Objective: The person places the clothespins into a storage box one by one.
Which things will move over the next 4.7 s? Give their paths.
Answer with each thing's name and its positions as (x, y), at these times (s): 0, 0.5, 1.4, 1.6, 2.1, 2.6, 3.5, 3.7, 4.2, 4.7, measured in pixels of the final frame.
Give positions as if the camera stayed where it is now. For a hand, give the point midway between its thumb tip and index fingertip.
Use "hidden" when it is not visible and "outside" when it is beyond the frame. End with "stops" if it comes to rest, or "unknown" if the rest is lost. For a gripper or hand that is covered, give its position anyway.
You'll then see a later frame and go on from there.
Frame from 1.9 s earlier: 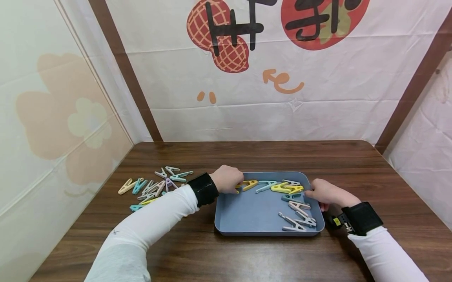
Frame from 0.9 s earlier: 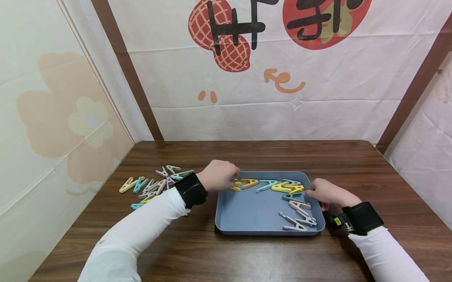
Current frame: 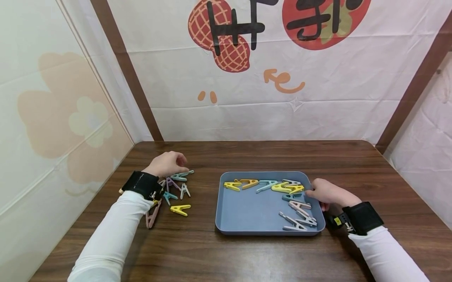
pale teal clothespin: (182, 175) (186, 173) (186, 173) (187, 171) (193, 162) (215, 159) (244, 191) (243, 195) (240, 196) (239, 194)
left hand: (179, 166) (178, 174) (178, 176) (179, 174) (185, 165) (210, 163) (236, 196) (234, 199) (229, 200) (229, 198)

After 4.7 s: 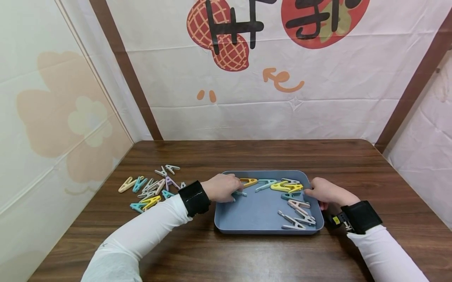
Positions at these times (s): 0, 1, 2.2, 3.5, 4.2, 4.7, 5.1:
light gray clothespin: (172, 168) (172, 168) hidden (187, 157) (223, 158) (239, 187) (235, 205)
left hand: (228, 197) (211, 171) (166, 164) (176, 163) (211, 162) (225, 189) (220, 205)

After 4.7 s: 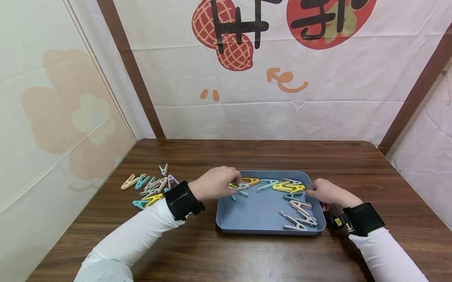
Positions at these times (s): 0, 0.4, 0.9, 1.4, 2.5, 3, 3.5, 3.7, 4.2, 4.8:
light gray clothespin: (242, 186) (237, 204) (234, 203) stops
left hand: (228, 188) (223, 204) (220, 202) (219, 200) (220, 190) (183, 160) (157, 159) (157, 162) (156, 164) (166, 158)

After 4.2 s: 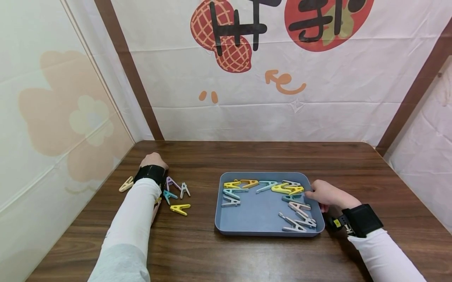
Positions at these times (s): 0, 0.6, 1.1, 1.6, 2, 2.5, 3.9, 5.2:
light gray clothespin: hidden hidden (197, 149) (225, 166) (237, 195) (238, 211) (235, 211) (232, 207)
left hand: (155, 166) (165, 160) (193, 151) (224, 169) (235, 200) (232, 213) (226, 211) (178, 193)

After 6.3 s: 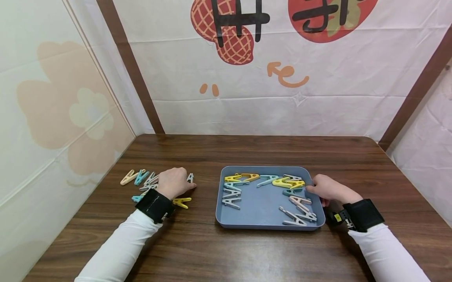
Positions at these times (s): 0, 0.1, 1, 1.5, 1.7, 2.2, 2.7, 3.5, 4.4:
light gray clothespin: (190, 179) (191, 179) (223, 175) (236, 207) (235, 210) stops
left hand: (180, 186) (180, 186) (209, 179) (221, 208) (220, 211) (217, 212) (217, 208) (183, 193) (180, 203)

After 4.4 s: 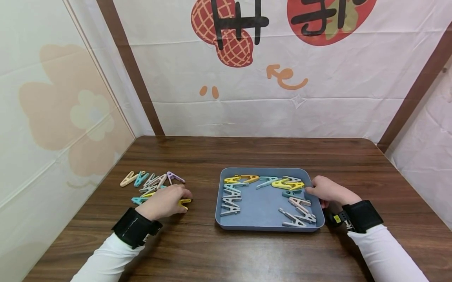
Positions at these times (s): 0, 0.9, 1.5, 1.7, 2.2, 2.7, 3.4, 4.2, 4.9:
yellow clothespin: (184, 202) (219, 193) (240, 211) (240, 216) (237, 216) (230, 220) stops
lavender clothespin: (173, 177) (173, 177) (173, 177) (173, 177) (173, 177) (173, 177) (176, 175) (178, 174) (188, 167)
left hand: (180, 204) (217, 195) (234, 217) (233, 220) (230, 222) (231, 213) (172, 177) (168, 180) (175, 174)

